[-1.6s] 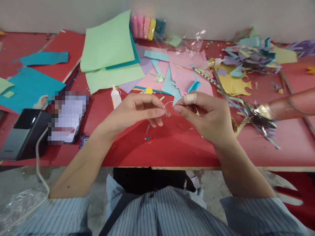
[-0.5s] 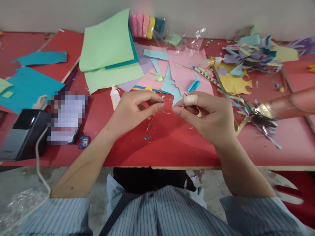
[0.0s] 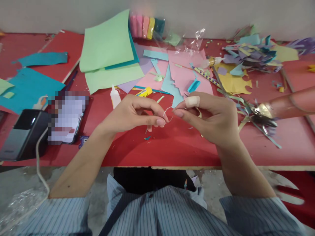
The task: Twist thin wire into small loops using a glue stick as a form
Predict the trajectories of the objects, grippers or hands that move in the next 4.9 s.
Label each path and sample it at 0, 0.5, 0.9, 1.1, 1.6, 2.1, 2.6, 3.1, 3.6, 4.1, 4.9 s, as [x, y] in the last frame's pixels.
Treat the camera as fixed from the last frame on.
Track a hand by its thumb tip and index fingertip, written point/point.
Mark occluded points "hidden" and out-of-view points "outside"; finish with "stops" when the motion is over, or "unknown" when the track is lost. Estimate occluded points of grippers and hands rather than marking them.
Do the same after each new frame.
thin silver wire loop: [168, 113] [168, 108] [168, 106] [167, 103] [167, 104] [167, 105] [167, 106] stops
left hand: [169, 124]/[165, 123] [166, 108]/[163, 113] [166, 106]/[162, 112] [164, 103]/[159, 109] [164, 104]/[160, 108] [163, 104]/[161, 108] [163, 104]/[160, 108] [164, 108]/[163, 110] [166, 109]/[164, 112] [166, 107]/[163, 111] [163, 108]/[161, 112]
right hand: [173, 110]/[176, 116] [175, 109]/[176, 112] [182, 105]/[171, 107] [184, 107]/[169, 100] [181, 108]/[174, 108] [178, 107]/[175, 107] [178, 106]/[166, 102] [177, 108]/[171, 114] [175, 109]/[168, 110] [174, 111]/[165, 110] [175, 110]/[169, 112]

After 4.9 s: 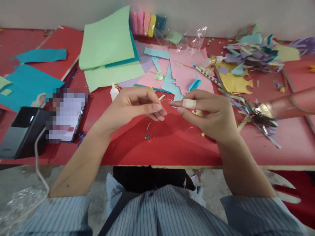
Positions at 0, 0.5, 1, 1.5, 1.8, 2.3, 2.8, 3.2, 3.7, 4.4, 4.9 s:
left hand: [164, 106]/[162, 110] [165, 106]/[164, 110] [166, 105]/[161, 109] [164, 101]/[162, 106] [169, 108]/[164, 112] [167, 106]/[166, 113] [172, 110]/[167, 113] [171, 108]/[166, 113] [173, 116]/[169, 114] [171, 107]/[169, 110] [169, 107]/[170, 110]
right hand: [177, 109]/[170, 110] [177, 107]/[169, 106] [179, 105]/[170, 108] [180, 105]/[173, 104] [174, 107]/[173, 108] [174, 109]/[176, 114] [175, 106]/[180, 114] [174, 106]/[175, 110] [177, 102]/[178, 106] stops

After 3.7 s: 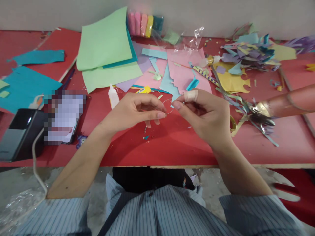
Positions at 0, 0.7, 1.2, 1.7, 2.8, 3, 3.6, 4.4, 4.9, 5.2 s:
thin silver wire loop: [168, 106] [169, 105] [169, 104] [168, 108] [165, 105] [165, 104] [163, 104] [167, 119] [166, 113] [167, 112]
left hand: [170, 116]/[166, 114] [168, 108]/[166, 110] [167, 107]/[167, 110] [167, 114]/[164, 115] [162, 102]/[162, 108] [162, 102]/[161, 109] [159, 99]/[158, 107] [169, 126]/[161, 125] [165, 115]/[158, 118] [165, 114]/[159, 119]
right hand: [174, 102]/[175, 106] [175, 102]/[176, 106] [175, 102]/[177, 106] [173, 106]/[172, 110] [171, 106]/[171, 109] [171, 107]/[169, 109] [166, 112]/[165, 106] [167, 120]/[175, 122] [168, 113]/[174, 116] [167, 113]/[174, 116]

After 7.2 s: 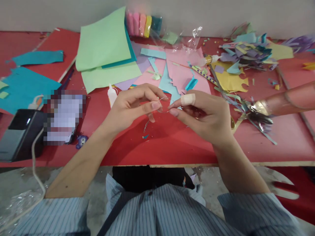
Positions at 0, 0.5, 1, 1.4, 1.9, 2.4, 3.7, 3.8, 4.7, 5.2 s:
left hand: [164, 105]/[160, 110] [166, 110]/[155, 117] [164, 110]/[154, 117] [160, 98]/[151, 111] [162, 107]/[154, 118] [159, 104]/[154, 114] [158, 105]/[151, 115] [158, 104]/[151, 115] [162, 106]/[155, 114] [162, 105]/[154, 113]
right hand: [169, 110]/[171, 113] [168, 111]/[176, 116] [166, 114]/[173, 116] [179, 105]/[173, 119] [174, 107]/[167, 115] [174, 105]/[167, 110] [170, 112]/[171, 119] [170, 112]/[169, 119] [169, 110]/[170, 114] [169, 110]/[173, 118]

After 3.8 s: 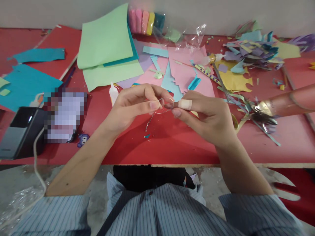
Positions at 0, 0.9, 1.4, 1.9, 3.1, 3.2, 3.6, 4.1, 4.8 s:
left hand: [162, 103]/[154, 114] [166, 105]/[158, 114] [166, 104]/[157, 112] [164, 107]/[160, 118] [159, 106]/[157, 116] [159, 104]/[157, 114] [158, 102]/[157, 113] [158, 101]/[150, 109] [159, 98]/[152, 109]
right hand: [173, 111]/[172, 118] [173, 109]/[173, 113] [172, 109]/[176, 118] [170, 113]/[177, 120] [167, 111]/[172, 111] [168, 110]/[172, 109] [168, 109]/[171, 107] [170, 109]/[168, 109] [172, 107]/[172, 112]

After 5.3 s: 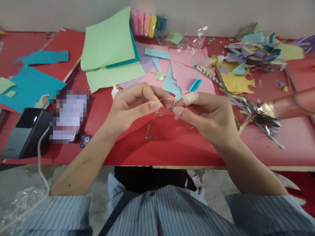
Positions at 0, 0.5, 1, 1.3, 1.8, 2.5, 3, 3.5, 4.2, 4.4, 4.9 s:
thin silver wire loop: [166, 105] [167, 103] [166, 103] [167, 106] [165, 125] [161, 154] [166, 147] [165, 118] [168, 100] [167, 101] [166, 104]
left hand: [163, 103]/[156, 113] [163, 106]/[157, 111] [163, 106]/[155, 112] [159, 109]/[156, 115] [153, 127]/[149, 130] [153, 156]/[146, 160] [158, 147]/[158, 152] [163, 123]/[159, 123] [162, 100]/[161, 104] [159, 100]/[160, 104] [163, 100]/[160, 104]
right hand: [173, 109]/[177, 115] [175, 106]/[176, 114] [174, 105]/[178, 116] [175, 108]/[186, 121] [173, 125]/[183, 138] [174, 158]/[177, 163] [175, 146]/[178, 153] [171, 123]/[174, 132] [165, 109]/[166, 106] [165, 110]/[167, 105] [167, 105]/[174, 112]

